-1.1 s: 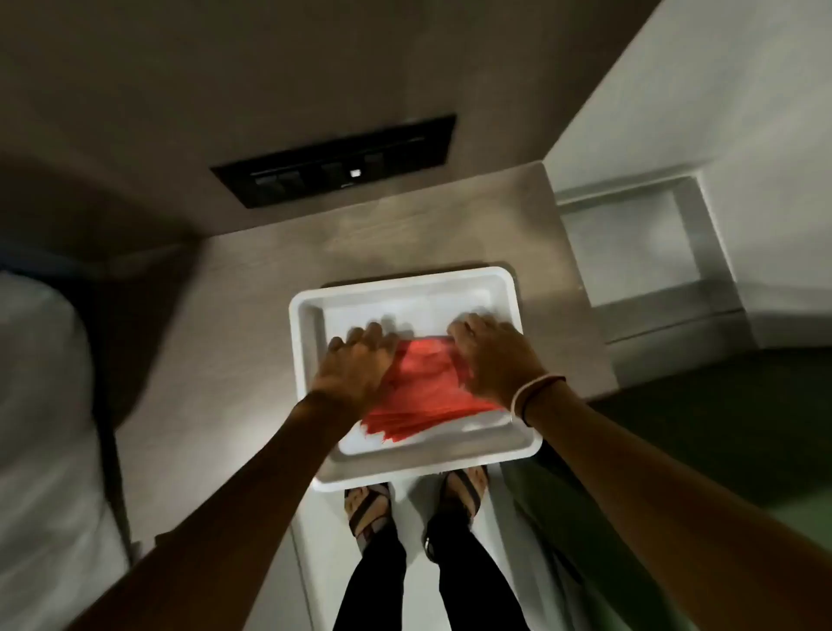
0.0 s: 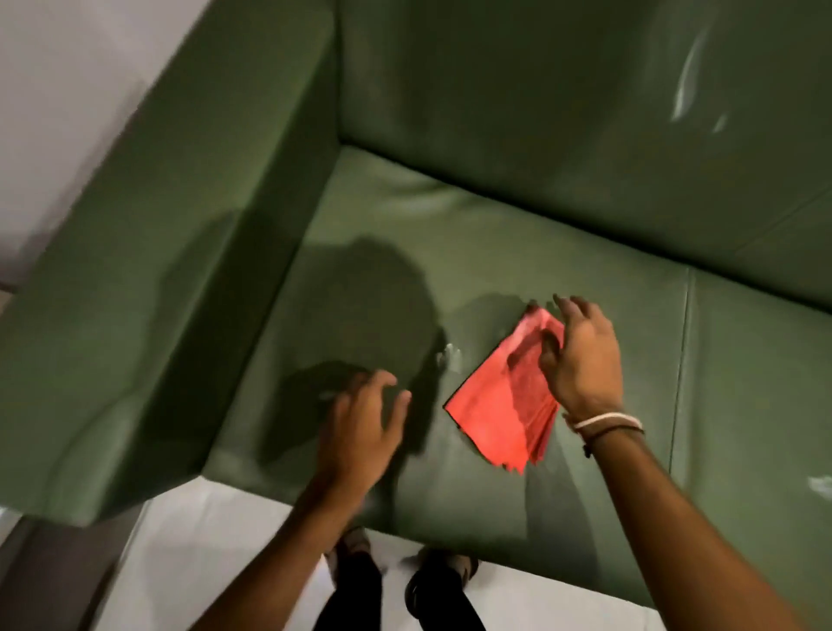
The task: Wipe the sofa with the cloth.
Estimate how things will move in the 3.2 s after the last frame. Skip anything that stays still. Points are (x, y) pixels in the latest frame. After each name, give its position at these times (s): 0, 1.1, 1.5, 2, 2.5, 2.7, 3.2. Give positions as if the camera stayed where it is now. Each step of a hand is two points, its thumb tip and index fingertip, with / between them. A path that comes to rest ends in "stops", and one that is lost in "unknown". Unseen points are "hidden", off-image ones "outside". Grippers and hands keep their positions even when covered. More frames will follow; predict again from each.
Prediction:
red cloth: (511, 390) (422, 386) (705, 532) (793, 506) (784, 472) outside outside
left hand: (403, 393)/(396, 392) (350, 312)/(347, 272) (647, 385)/(654, 345) (704, 403)/(719, 366) (695, 401)/(707, 362) (687, 403)/(697, 363) (783, 321)/(781, 282)
right hand: (547, 348)/(561, 308) (388, 383)/(395, 333) (674, 508)/(691, 467) (769, 486)/(788, 448) (758, 457)/(759, 416) outside outside

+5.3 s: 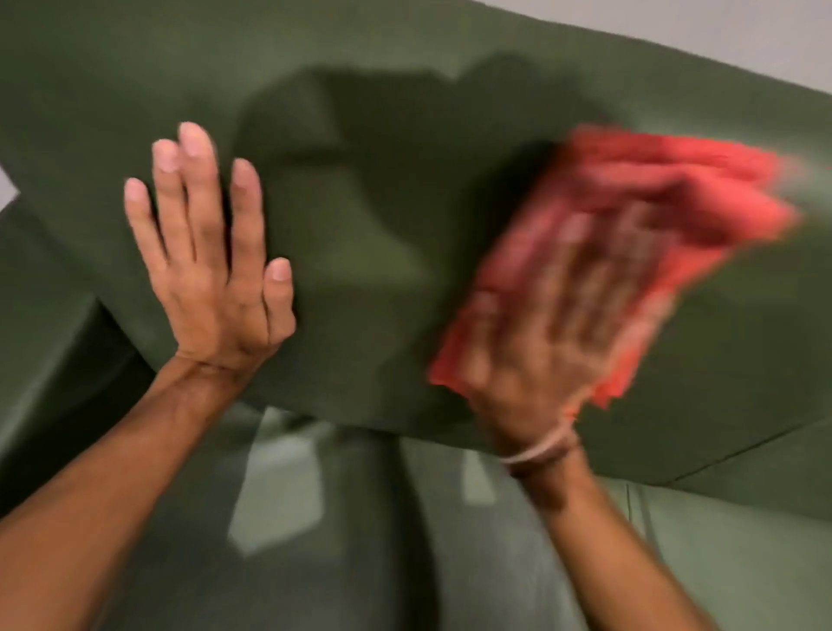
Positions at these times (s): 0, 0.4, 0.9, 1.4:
red cloth: (598, 267) (715, 335) (571, 452) hidden
left hand: (276, 248)/(233, 155) (315, 268)/(229, 206) (285, 421)/(254, 336) unknown
right hand: (483, 299)/(563, 242) (623, 355)/(686, 303) (554, 492)/(514, 476) unknown

